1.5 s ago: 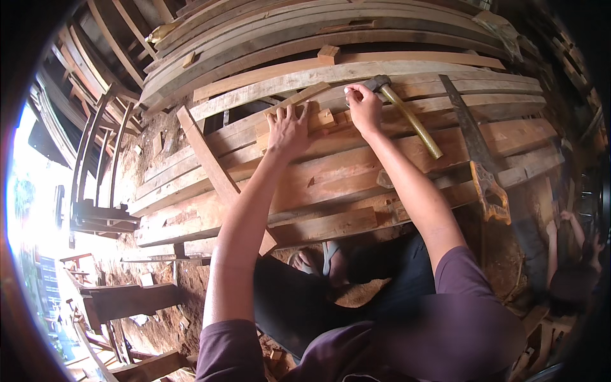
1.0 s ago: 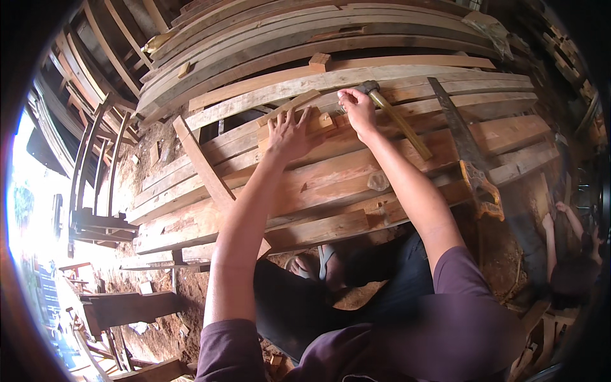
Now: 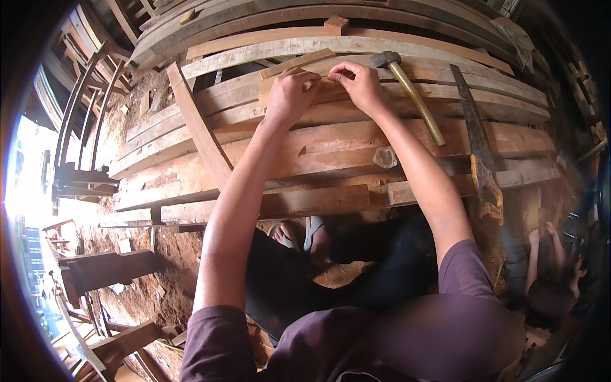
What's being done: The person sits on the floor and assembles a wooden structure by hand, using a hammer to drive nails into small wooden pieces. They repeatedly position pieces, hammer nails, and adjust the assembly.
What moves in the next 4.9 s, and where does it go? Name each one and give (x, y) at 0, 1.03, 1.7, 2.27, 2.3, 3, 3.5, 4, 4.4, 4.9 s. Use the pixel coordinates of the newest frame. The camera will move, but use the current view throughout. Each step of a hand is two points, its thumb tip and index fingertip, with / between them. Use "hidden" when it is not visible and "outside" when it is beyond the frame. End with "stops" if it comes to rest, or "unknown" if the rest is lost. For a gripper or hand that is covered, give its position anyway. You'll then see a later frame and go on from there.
hammer with gold handle: (412, 94) (412, 94) (412, 94) (406, 87) (407, 86) (387, 98) (389, 100) (394, 88) (391, 91) (388, 95)
small metal nail: (322, 77) (322, 87) (341, 75) (342, 84) (342, 83) (345, 76) stops
left hand: (316, 85)/(317, 77) (322, 89)/(321, 83) (342, 81)/(338, 75) (343, 85)/(340, 82) (343, 85)/(340, 82) (346, 82)/(344, 80) stops
right hand: (328, 75)/(330, 73) (341, 74)/(340, 70) (348, 74)/(341, 67) (411, 106)/(417, 82) (412, 104)/(418, 80) (394, 125)/(393, 85) (395, 125)/(393, 90) (400, 114)/(399, 76) (395, 116)/(393, 80) (393, 117)/(391, 81)

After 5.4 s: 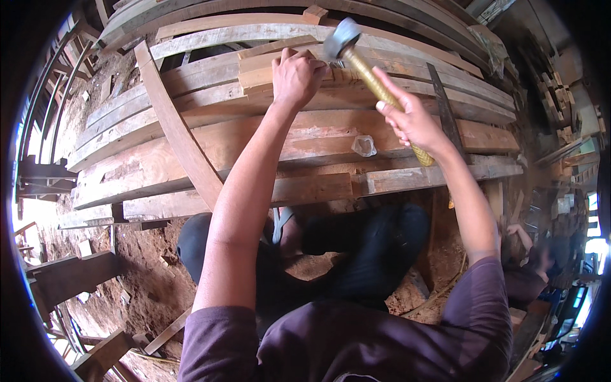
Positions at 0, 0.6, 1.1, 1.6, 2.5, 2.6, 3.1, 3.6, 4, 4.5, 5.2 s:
hammer with gold handle: (376, 86) (375, 92) (382, 88) (376, 94) (388, 81) (376, 88) (377, 90) (392, 78) (382, 79) (396, 68) (411, 43)
small wooden block assembly: (274, 73) (274, 73) (275, 73) (275, 73) (293, 73) stops
left hand: (325, 69)/(321, 69) (325, 71)/(321, 68) (326, 70)/(321, 69) (323, 70)/(320, 68) (298, 82)/(293, 53) (303, 84)/(293, 53) (301, 82)/(294, 54) (300, 82)/(294, 54) (300, 82)/(294, 54) (307, 83)/(298, 52) (306, 83)/(297, 52)
right hand: (379, 105)/(377, 69) (375, 114)/(372, 79) (379, 108)/(384, 72) (373, 113)/(375, 76) (381, 104)/(388, 66) (370, 109)/(377, 71) (378, 107)/(377, 72) (389, 92)/(389, 58) (385, 94)/(382, 64) (400, 80)/(394, 48) (410, 43)/(410, 7)

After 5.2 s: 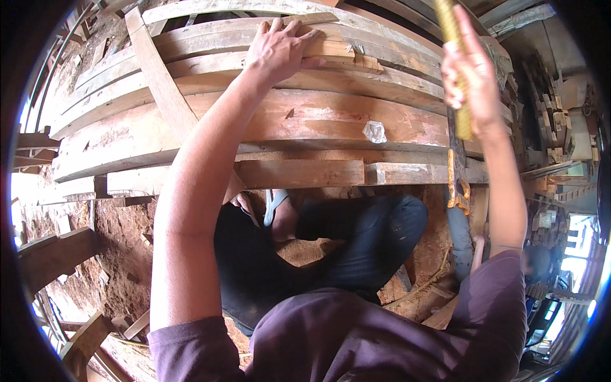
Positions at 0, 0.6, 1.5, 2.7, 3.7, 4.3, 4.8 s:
hammer with gold handle: (454, 48) (462, 49) (469, 80) stops
small wooden block assembly: (309, 47) (309, 47) (313, 49) (307, 45) (331, 49) (346, 42) (341, 48)
left hand: (324, 62)/(319, 29) (324, 63)/(318, 31) (318, 64)/(316, 33) (315, 60)/(318, 30) (322, 8)/(319, 33) (326, 45)/(319, 57) (339, 38)/(336, 49)
right hand: (449, 47)/(454, 12) (455, 53)/(458, 25) (338, 67)/(344, 42) (340, 55)/(344, 38) (384, 18)/outside (384, 29)/(395, 2) (411, 38)/(434, 8)

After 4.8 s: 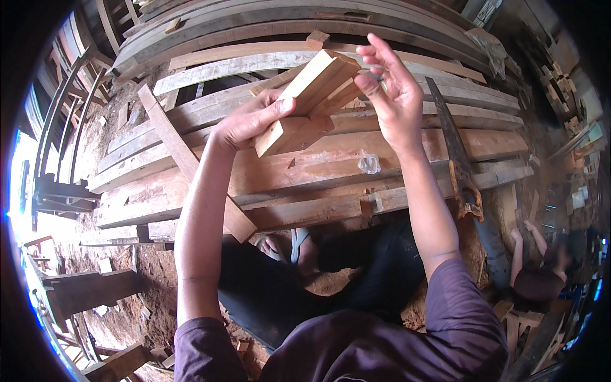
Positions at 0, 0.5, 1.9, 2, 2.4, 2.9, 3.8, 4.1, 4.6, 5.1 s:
small wooden block assembly: (307, 103) (310, 105) (307, 101) (314, 98) (332, 113) (331, 121) (294, 105) (292, 106) (292, 106) (288, 112)
left hand: (294, 101)/(310, 102) (288, 101)/(307, 97) (304, 127)/(309, 76) (311, 130)/(313, 70) (327, 143)/(340, 81) (326, 150)/(330, 87) (298, 126)/(293, 91) (308, 125)/(299, 87) (308, 124)/(300, 88) (298, 132)/(299, 95)
right hand: (353, 78)/(367, 39) (346, 100)/(349, 73) (353, 104)/(354, 80) (369, 93)/(361, 75) (358, 91)/(352, 100) (374, 103)/(352, 108) (332, 114)/(329, 93) (326, 114)/(327, 102) (324, 113)/(329, 103) (347, 115)/(342, 90)

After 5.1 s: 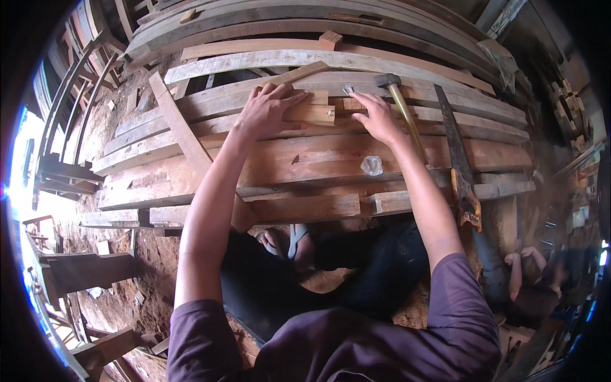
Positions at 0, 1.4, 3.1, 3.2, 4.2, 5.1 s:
left hand: (304, 129)/(308, 93) (298, 124)/(308, 91) (306, 118)/(302, 89) (307, 116)/(300, 87) (304, 117)/(315, 90) (289, 124)/(302, 86)

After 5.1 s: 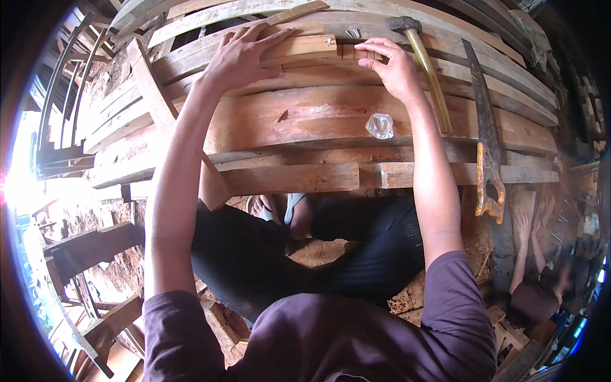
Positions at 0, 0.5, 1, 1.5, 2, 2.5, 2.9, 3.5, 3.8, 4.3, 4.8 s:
hammer with gold handle: (427, 67) (427, 67) (421, 54) (428, 61) (415, 35) (431, 21) (417, 17) (384, 69) (425, 14) (409, 41) (396, 61)
small wooden block assembly: (293, 52) (293, 50) (296, 49) (300, 44) (304, 45) stops
left hand: (280, 74)/(293, 29) (280, 69)/(294, 30) (308, 47)/(304, 19) (301, 38)/(300, 16) (306, 36)/(299, 16) (307, 34)/(300, 17) (305, 35)/(300, 17) (303, 33)/(299, 14) (306, 36)/(302, 16) (304, 37)/(300, 20) (302, 36)/(300, 24)
right hand: (356, 62)/(355, 47) (356, 62)/(355, 46) (410, 55)/(424, 35) (428, 87)/(439, 61) (425, 78)/(429, 40) (434, 66)/(441, 24) (421, 69)/(431, 19) (403, 99)/(407, 52) (420, 59)/(436, 12) (413, 75)/(423, 20) (402, 95)/(411, 50)

